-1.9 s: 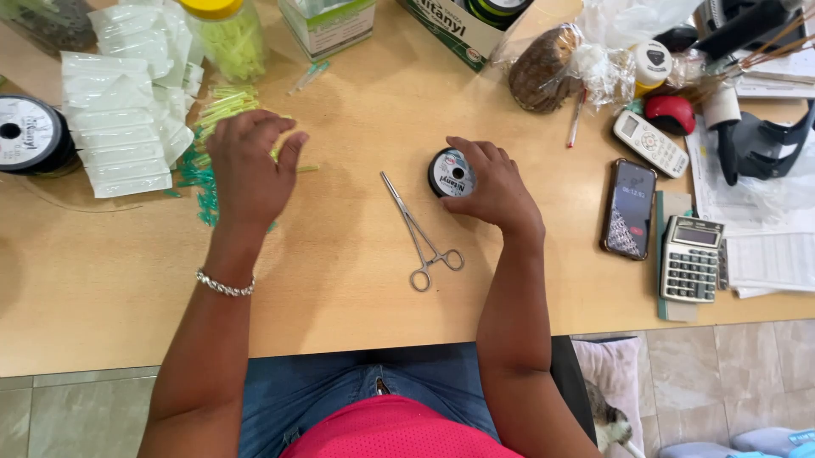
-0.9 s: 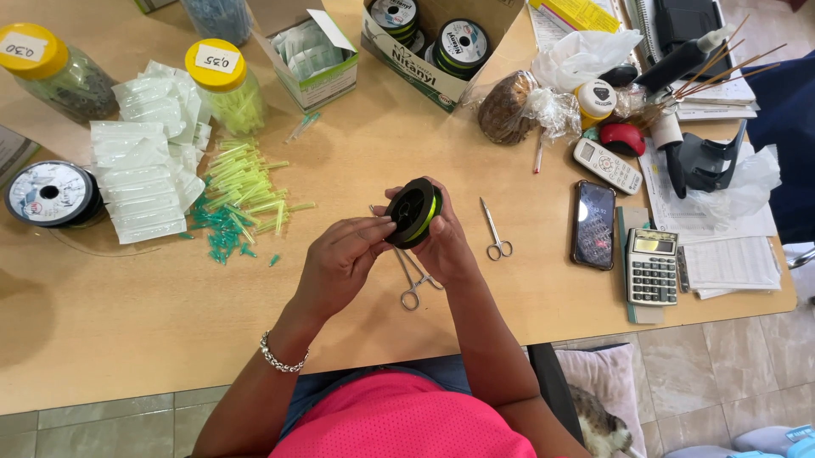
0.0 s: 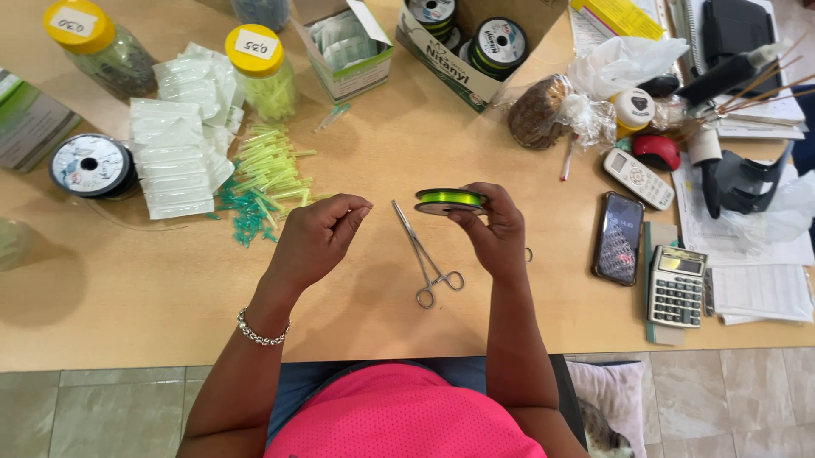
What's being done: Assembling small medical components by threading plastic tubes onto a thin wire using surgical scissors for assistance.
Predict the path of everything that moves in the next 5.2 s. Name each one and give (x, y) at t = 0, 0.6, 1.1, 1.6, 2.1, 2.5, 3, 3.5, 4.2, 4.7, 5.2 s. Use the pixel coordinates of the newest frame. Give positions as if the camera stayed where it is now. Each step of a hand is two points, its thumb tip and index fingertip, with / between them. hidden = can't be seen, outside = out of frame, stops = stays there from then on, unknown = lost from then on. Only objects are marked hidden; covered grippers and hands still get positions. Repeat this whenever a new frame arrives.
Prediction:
black spool of green line: (451, 201) (438, 213) (439, 238) (455, 286) (468, 258) (458, 260) (468, 204) stops
small steel scissors: (527, 253) (527, 253) (527, 253) (527, 253) (527, 253) (527, 253) (530, 219) (532, 204) (519, 220) (453, 218) (459, 207)
left hand: (362, 208)/(369, 209) (287, 183)/(296, 193) (20, 83)/(2, 87) unknown
right hand: (456, 215)/(470, 193) (436, 226)/(447, 209) (433, 250)/(430, 226) (447, 266)/(435, 264) (457, 242)/(454, 237) (442, 242)/(440, 235) (458, 182)/(459, 176) (501, 229)/(510, 223) (521, 252)/(526, 246) (445, 217)/(438, 240) (441, 218)/(445, 227)

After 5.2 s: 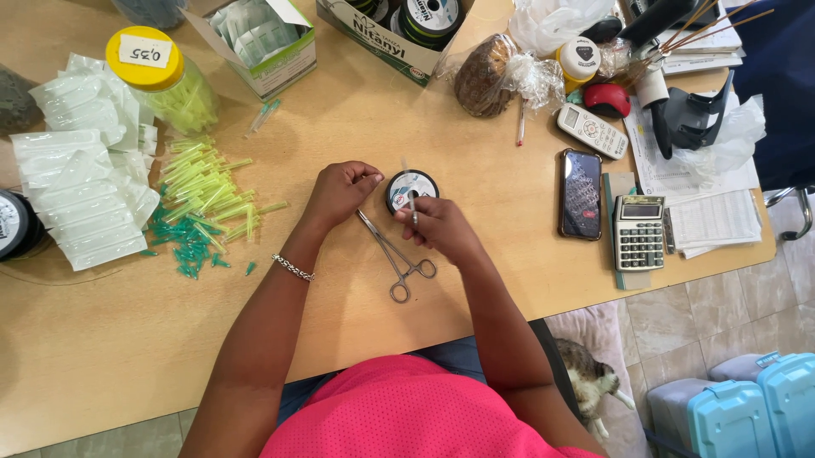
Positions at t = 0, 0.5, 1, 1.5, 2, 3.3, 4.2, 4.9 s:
small steel scissors: (411, 201) (464, 200) (469, 214) stops
needle with teal hub: hidden hidden hidden hidden hidden (342, 220) (307, 199) (316, 207)
cut length of thin green line: (383, 178) (376, 186) (386, 222) (354, 242) (372, 223) (369, 228) (371, 245) (354, 230)
left hand: (377, 181)/(381, 179) (374, 192)/(375, 184) (385, 219)/(386, 208) (281, 121)/(271, 119) (276, 121)/(267, 120) (342, 221)/(335, 208) (314, 204)/(311, 191) (317, 207)/(314, 189)
right hand: (397, 212)/(403, 220) (464, 234)/(473, 228) (375, 225)/(375, 216) (356, 243)/(355, 238) (376, 222)/(374, 215) (373, 217)/(372, 214) (366, 215)/(369, 214) (355, 229)/(360, 227)

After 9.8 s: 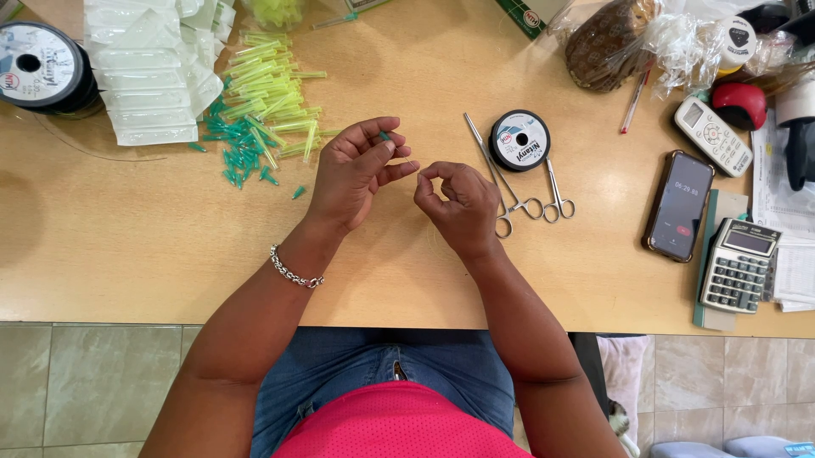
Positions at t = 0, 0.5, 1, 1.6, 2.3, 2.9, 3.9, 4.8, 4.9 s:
needle with teal hub: (388, 141) (389, 141) (373, 131) (381, 135) (390, 141) (422, 185) stops
cut length of thin green line: (418, 173) (413, 171) (417, 182) (416, 215) (410, 216) (431, 179) (468, 158) (433, 169) (444, 161)
left hand: (393, 146)/(395, 122) (393, 145)/(393, 120) (373, 133)/(364, 100) (383, 139)/(370, 106) (395, 149)/(378, 111) (421, 195)/(426, 171) stops
right hand: (424, 174)/(427, 175) (418, 173)/(420, 163) (421, 173)/(431, 164) (411, 174)/(424, 151) (410, 182)/(436, 153) (491, 134)/(489, 140) (536, 124)/(533, 126) (438, 162)/(441, 160) (462, 147)/(460, 148)

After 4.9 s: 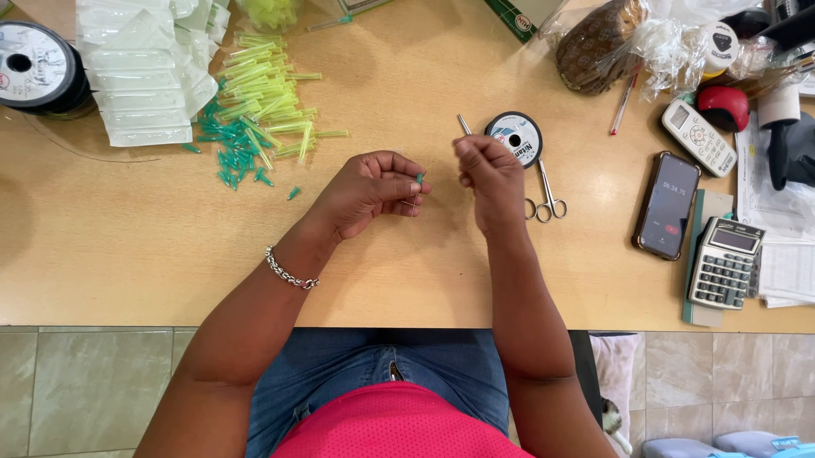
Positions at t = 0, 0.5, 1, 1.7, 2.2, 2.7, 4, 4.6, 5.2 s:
long steel forceps: (465, 126) (465, 126) (465, 126) (465, 126) (465, 126) (465, 126) (490, 191) (453, 207) (387, 173)
needle with teal hub: (419, 182) (416, 181) (418, 184) (421, 187) (422, 187) (414, 176) (375, 122) (367, 116) (364, 113)
cut length of thin green line: (439, 159) (441, 157) (438, 160) (429, 169) (429, 169) (421, 166) (405, 115) (397, 107) (389, 98)
left hand: (420, 189)/(422, 174) (418, 188)/(419, 173) (419, 190)/(421, 175) (423, 193)/(424, 177) (424, 194)/(425, 178) (412, 180)/(414, 165) (361, 124)/(349, 119) (356, 123)/(341, 114) (357, 120)/(341, 113)
right hand: (457, 145)/(455, 146) (461, 144)/(461, 147) (453, 148)/(452, 147) (432, 159)/(434, 162) (432, 160)/(434, 164) (431, 160)/(425, 155) (501, 244)/(519, 222) (428, 288)/(445, 242) (375, 246)/(383, 230)

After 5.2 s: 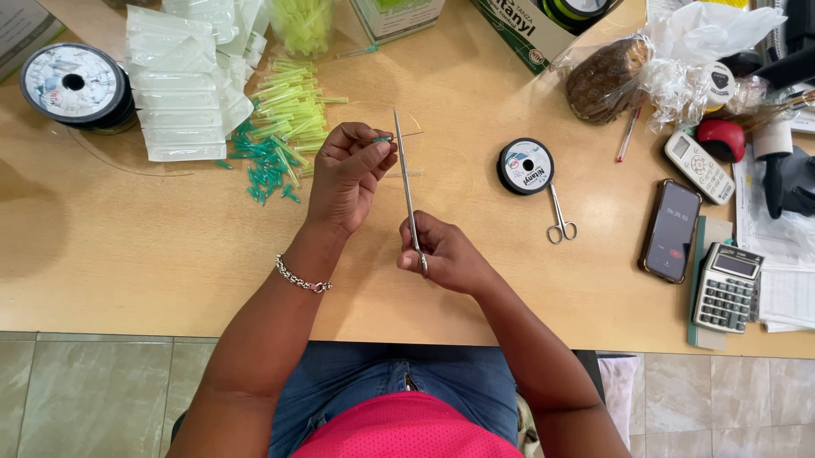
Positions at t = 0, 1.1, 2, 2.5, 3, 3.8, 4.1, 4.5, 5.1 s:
long steel forceps: (409, 193) (414, 189) (415, 194) (418, 195) (417, 194) (415, 197) (411, 190) (418, 204) (426, 268)
needle with teal hub: (393, 137) (405, 139) (408, 142) (410, 143) (409, 143) (404, 150) (404, 145) (403, 152) (398, 139)
left hand: (386, 144)/(371, 137) (389, 145)/(390, 146) (394, 149)/(392, 150) (396, 150)/(394, 151) (396, 150)/(395, 151) (393, 155)/(395, 156) (392, 151)/(391, 152) (399, 153)/(402, 152) (389, 141)/(396, 140)
right hand: (396, 263)/(403, 247) (400, 255)/(417, 244) (404, 263)/(419, 252) (406, 268)/(419, 258) (405, 262)/(419, 255) (434, 271)/(423, 270) (392, 248)/(423, 237) (409, 282)/(415, 263) (462, 300)/(462, 249)

